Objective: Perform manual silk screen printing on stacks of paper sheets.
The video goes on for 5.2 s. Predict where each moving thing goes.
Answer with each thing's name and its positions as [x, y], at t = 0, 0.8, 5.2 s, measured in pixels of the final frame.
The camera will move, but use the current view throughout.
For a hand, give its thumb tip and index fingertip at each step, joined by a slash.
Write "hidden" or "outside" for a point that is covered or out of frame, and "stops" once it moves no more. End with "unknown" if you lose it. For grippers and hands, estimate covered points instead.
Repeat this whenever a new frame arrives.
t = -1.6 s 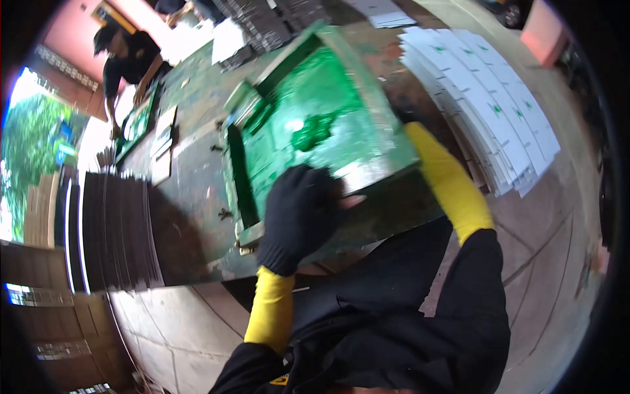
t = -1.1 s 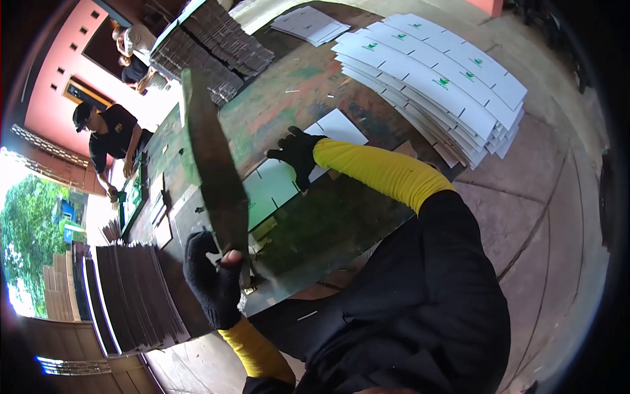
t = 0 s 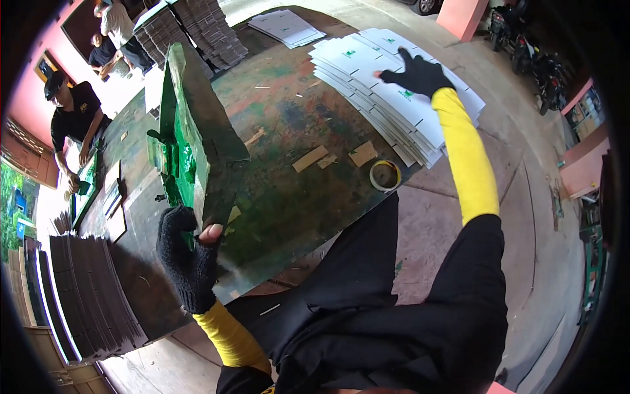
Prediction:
wooden silk screen frame with green ink: [194, 148] [196, 185] [247, 179]
white slotted cardboard sheet with green logo: [406, 79] [382, 87] [382, 87]
roll of yellowish tape: [385, 175] [252, 245] [226, 271]
ink-stained wooden squeegee: [159, 151] hidden [195, 156]
left hand: [217, 222]/[191, 221] [205, 220]/[179, 220] [86, 162]/[84, 164]
right hand: [383, 79]/[404, 46] [263, 262]/[262, 244] [356, 198]/[356, 194]

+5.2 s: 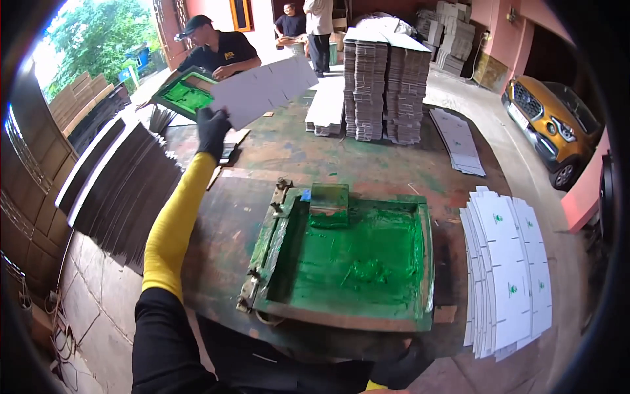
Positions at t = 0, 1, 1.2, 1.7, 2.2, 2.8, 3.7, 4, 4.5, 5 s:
white slotted cardboard blank: [264, 91] [298, 326] [295, 319] [286, 324] [281, 331] [293, 336] [299, 333] [305, 337] [299, 337] [296, 348]
left hand: [223, 110]/[220, 108] [198, 310]/[196, 288] [196, 297]/[195, 279] [200, 303]/[198, 286] [191, 301]/[199, 294] [197, 295]/[208, 290] [196, 314]/[174, 287] [300, 349]/[305, 322] [294, 348]/[313, 329] [273, 352]/[285, 331]
right hand: [414, 344]/[415, 339] [421, 336]/[429, 318] [408, 337]/[415, 323] [396, 343]/[404, 325] [391, 346]/[401, 335] [406, 344]/[412, 332] [413, 343]/[409, 332] [409, 339]/[408, 336] [406, 339]/[410, 335] [378, 371]/[402, 344]

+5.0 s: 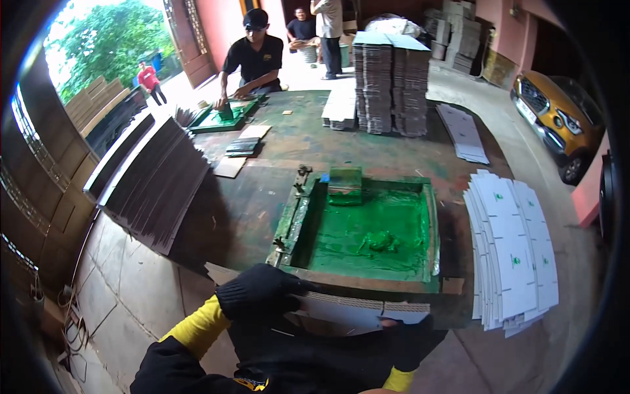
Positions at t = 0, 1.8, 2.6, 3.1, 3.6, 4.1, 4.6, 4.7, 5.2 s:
wooden silk screen frame with green ink: [364, 231] [325, 175] [309, 163] [311, 169] [317, 172] [313, 171] [328, 174] [333, 181] [373, 195]
roll of yellowish tape: [299, 276] [299, 276] [299, 276] [299, 276] [299, 276] [299, 276] [342, 285] [391, 294] [454, 315]
white slotted cardboard blank: [320, 300] [416, 260] [373, 224] [372, 225] [373, 225] [376, 229] [388, 234] stops
ink-stained wooden squeegee: [345, 185] hidden hidden hidden hidden hidden hidden [316, 152] [333, 164]
left hand: [298, 307]/[311, 288] [312, 246]/[305, 232] [302, 244]/[301, 226] [301, 243]/[298, 229] [302, 243]/[299, 228] [299, 243]/[298, 226] [301, 244]/[297, 229] [304, 245]/[299, 230] [343, 263]/[334, 254]
right hand: [394, 321]/[414, 301] [438, 225]/[424, 200] [425, 217]/[430, 214] [423, 221]/[434, 216] [422, 221]/[440, 220] [404, 229]/[422, 223] [336, 298]/[351, 284] [383, 305]/[394, 296] [441, 272]/[452, 264]

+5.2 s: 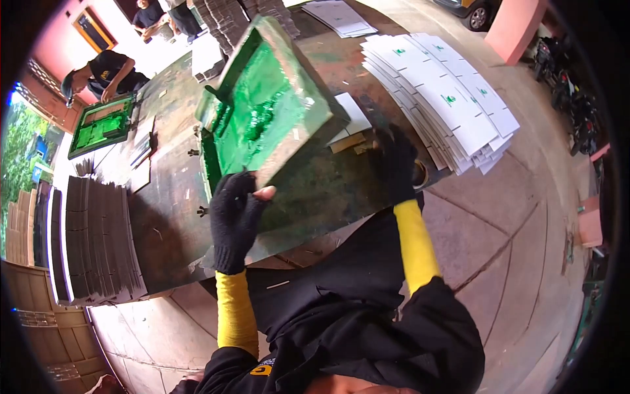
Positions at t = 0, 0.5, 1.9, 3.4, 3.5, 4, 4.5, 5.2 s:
wooden silk screen frame with green ink: [264, 110] [286, 148] [290, 156] stops
ink-stained wooden squeegee: [212, 108] [236, 118] [229, 125] [244, 124] [223, 130] [226, 164] [241, 120] [235, 116]
left hand: [268, 189]/[255, 186] [324, 193]/[310, 185] [333, 195]/[317, 176] [332, 196]/[318, 180] [334, 198]/[319, 180] [341, 194]/[322, 188] [343, 195]/[321, 182] [339, 195]/[318, 184]
right hand: [378, 145]/[384, 131] [373, 132]/[369, 127] [237, 134]/[243, 107] [252, 124]/[259, 111] [231, 136]/[240, 119] [233, 174]/[243, 152] [234, 115]/[253, 100] [224, 113]/[242, 98]

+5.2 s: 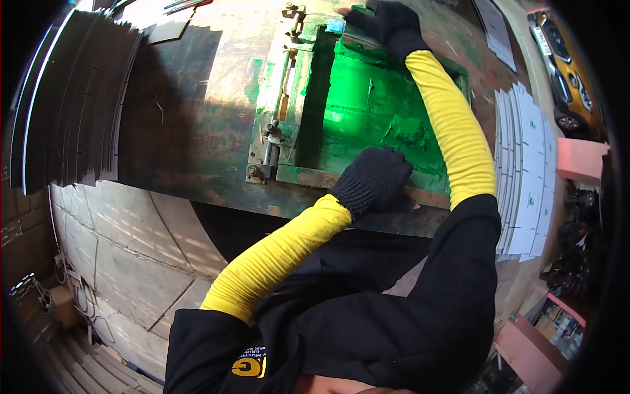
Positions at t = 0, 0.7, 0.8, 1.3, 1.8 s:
wooden silk screen frame with green ink: [374, 113] [374, 113] [374, 113] [390, 64] [310, 8]
white slotted cardboard blank: hidden [472, 136] [472, 136] [435, 116] [393, 98]
ink-stained wooden squeegee: [362, 32] [370, 35] [370, 35] [342, 5] hidden
left hand: [413, 206]/[399, 176] [400, 195]/[403, 175] [399, 194]/[403, 176] [386, 189]/[379, 167] [352, 178]/[326, 140]
right hand: [346, 16]/[374, 15] [500, 84]/[503, 84] [501, 115]/[502, 114] [429, 130]/[433, 71] [396, 134]/[392, 64]

